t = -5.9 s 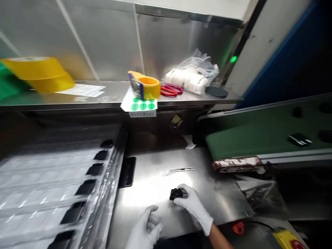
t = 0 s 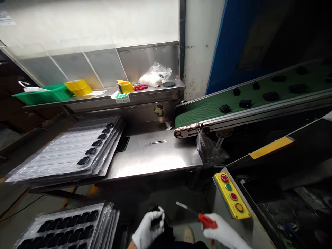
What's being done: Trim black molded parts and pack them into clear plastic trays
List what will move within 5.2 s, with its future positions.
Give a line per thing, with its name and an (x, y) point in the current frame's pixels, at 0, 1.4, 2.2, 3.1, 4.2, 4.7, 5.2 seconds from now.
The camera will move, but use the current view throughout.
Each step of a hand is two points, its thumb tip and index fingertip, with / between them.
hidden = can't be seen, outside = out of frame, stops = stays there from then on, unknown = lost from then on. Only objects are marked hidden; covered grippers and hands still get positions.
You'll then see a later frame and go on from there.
black molded plastic part: (156, 220) (99, 158) (96, 163) (90, 166) (91, 166) (88, 167) (87, 168)
red-handled trimming knife: (204, 219) (167, 171) stops
left hand: (161, 213)/(160, 211) (99, 161)/(106, 153) (92, 163)/(99, 161) (85, 161)/(94, 164) (95, 168)/(88, 155) (92, 169)/(86, 157) (91, 170)/(85, 159)
right hand: (206, 232)/(204, 227) (100, 159)/(106, 160) (95, 174)/(99, 162) (92, 177)/(94, 161) (94, 167)/(93, 163) (90, 167)/(90, 163) (91, 168)/(88, 164)

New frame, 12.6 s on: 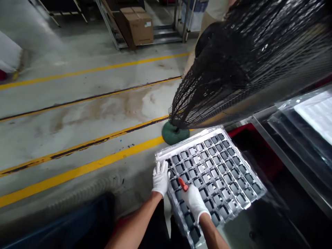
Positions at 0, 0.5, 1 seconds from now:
red-handled trimming knife: (183, 185) (191, 199) hidden
left hand: (168, 173)/(167, 163) (172, 177)/(171, 168) (178, 191)/(176, 181)
right hand: (181, 188)/(183, 193) (190, 204)/(192, 206) unknown

